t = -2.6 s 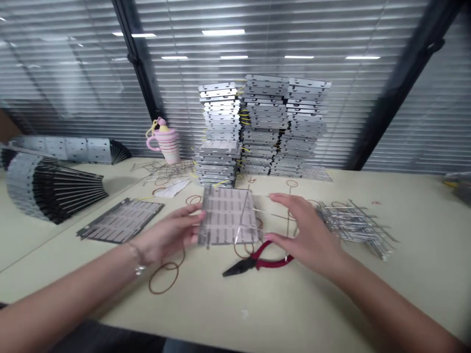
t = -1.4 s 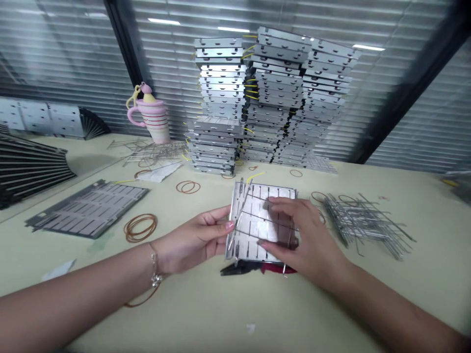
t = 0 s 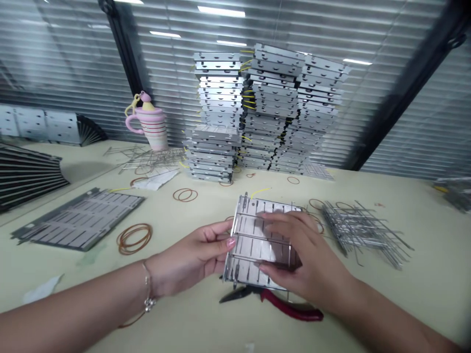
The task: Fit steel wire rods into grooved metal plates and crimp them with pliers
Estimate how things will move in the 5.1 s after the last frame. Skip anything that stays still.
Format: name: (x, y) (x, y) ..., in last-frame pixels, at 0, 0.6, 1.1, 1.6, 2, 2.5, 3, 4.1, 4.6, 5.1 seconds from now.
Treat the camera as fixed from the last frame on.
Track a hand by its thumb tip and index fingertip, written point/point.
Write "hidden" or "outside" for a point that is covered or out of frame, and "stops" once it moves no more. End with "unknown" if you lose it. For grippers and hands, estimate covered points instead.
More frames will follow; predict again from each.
grooved metal plate with yellow wire: (263, 243) (262, 243) (264, 250) (261, 250) (254, 249) (196, 270) (198, 336) (209, 348) (213, 342) (206, 347)
red-handled pliers: (261, 294) (261, 294) (261, 294) (261, 294) (261, 294) (259, 281) (276, 242) (271, 266) (267, 263) (272, 268)
steel wire rod grid: (261, 245) (259, 247) (261, 252) (259, 253) (253, 253) (196, 270) (197, 330) (207, 342) (211, 340) (206, 343)
left hand: (239, 244)/(252, 224) (240, 245)/(253, 225) (242, 245)/(257, 230) (242, 245)/(255, 237) (234, 220)/(229, 239) (216, 219)/(227, 216) (212, 273)/(231, 279) (226, 276)/(243, 287) (223, 271)/(238, 284) (225, 278)/(242, 291)
right hand: (267, 262)/(266, 232) (267, 263)/(267, 234) (267, 266)/(266, 238) (269, 268)/(266, 238) (279, 267)/(278, 234) (288, 303)/(282, 295) (296, 249)/(288, 248) (286, 260)/(285, 259) (289, 262)/(285, 258) (292, 269)/(289, 268)

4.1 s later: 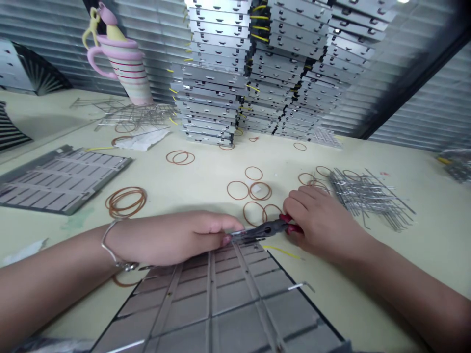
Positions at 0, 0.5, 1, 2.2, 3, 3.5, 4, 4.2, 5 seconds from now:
grooved metal plate with yellow wire: (217, 302) (220, 297) (213, 303) (123, 331) (184, 236) (178, 113) (184, 36) (207, 62) (216, 57)
red-handled pliers: (274, 227) (270, 225) (275, 230) (259, 232) (274, 190) (251, 206) (246, 207) (244, 211) (242, 213)
steel wire rod grid: (215, 297) (218, 295) (214, 299) (140, 311) (189, 233) hidden hidden hidden hidden
left hand: (231, 238)/(248, 248) (227, 233)/(243, 245) (231, 240)/(248, 251) (209, 269)/(223, 294) (206, 211)/(224, 203) (119, 65)/(129, 68) (179, 6)/(172, 8) (186, 38)/(180, 40) (230, 72)/(230, 68)
right hand: (290, 222)/(289, 221) (293, 224)/(290, 220) (296, 230)/(294, 230) (283, 209)/(261, 205) (293, 198)/(283, 192) (276, 213)/(265, 207) (275, 217)/(264, 207) (266, 221)/(261, 208) (261, 224)/(260, 209)

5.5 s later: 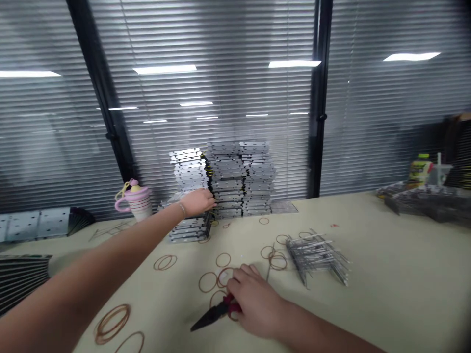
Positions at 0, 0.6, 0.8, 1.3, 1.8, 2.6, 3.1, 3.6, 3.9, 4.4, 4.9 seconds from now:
grooved metal plate with yellow wire: (52, 310) (52, 310) (52, 310) (52, 310) (52, 310) (52, 310) (52, 310) (107, 294) (218, 281) (229, 279) (226, 281)
steel wire rod grid: hidden hidden hidden hidden hidden hidden (289, 253) (253, 251) (230, 266) (230, 279) (228, 280)
left hand: (216, 206)/(214, 202) (215, 227)/(219, 209) (208, 246)/(215, 230) (205, 240)/(213, 231) (204, 239)/(214, 229) unknown
right hand: (230, 314)/(229, 298) (229, 316)/(230, 299) (231, 317)/(230, 302) (230, 323)/(231, 299) (227, 302)/(228, 296) (240, 328)/(226, 291) (290, 271)/(276, 250) (246, 262)/(251, 223) (235, 279)/(229, 238) (227, 295)/(225, 256) (228, 296)/(225, 258)

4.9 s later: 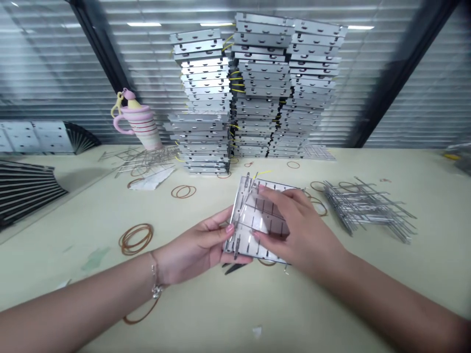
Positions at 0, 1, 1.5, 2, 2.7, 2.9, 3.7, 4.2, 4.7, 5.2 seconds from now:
grooved metal plate with yellow wire: (265, 220) (266, 229) (265, 262) (232, 327) (202, 325) (202, 319) (203, 322) (203, 323) (200, 326) (192, 314)
red-handled pliers: (235, 267) (235, 267) (235, 267) (235, 267) (263, 249) (266, 245) (262, 246) (263, 249) (263, 254) (276, 238)
steel wire rod grid: (261, 218) (261, 231) (260, 269) (231, 328) (196, 320) (199, 308) (200, 307) (199, 318) (195, 322) (187, 309)
left hand: (238, 228)/(251, 206) (241, 234)/(254, 219) (231, 222)/(235, 214) (241, 279)/(245, 292) (223, 257)/(232, 267) (220, 257)/(234, 263) (217, 257)/(233, 258) (220, 257)/(233, 262) (221, 257)/(235, 266) (216, 258)/(230, 266)
right hand: (260, 233)/(259, 194) (255, 246)/(247, 222) (288, 242)/(281, 192) (254, 270)/(253, 259) (289, 265)/(294, 262) (286, 252)/(271, 249) (277, 250)/(271, 237) (283, 249)/(278, 244) (280, 249)/(279, 248) (284, 240)/(285, 236)

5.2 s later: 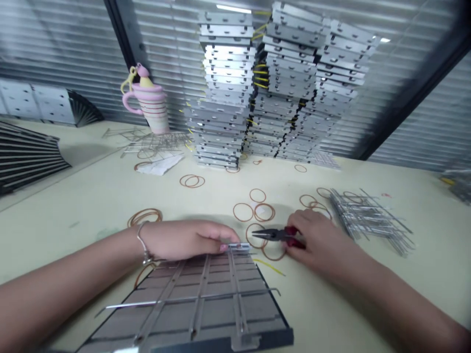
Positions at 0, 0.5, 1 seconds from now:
grooved metal plate with yellow wire: (199, 299) (204, 251) (191, 231)
left hand: (228, 249)/(240, 257) (215, 251)/(232, 250) (206, 206)/(212, 212)

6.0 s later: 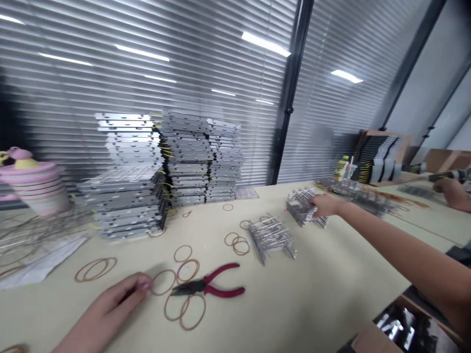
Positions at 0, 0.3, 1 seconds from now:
bundle of steel wire grids: (305, 201) (284, 213) (108, 312)
left hand: (149, 283)/(148, 295) (153, 288)/(148, 303) (32, 305)/(89, 288)

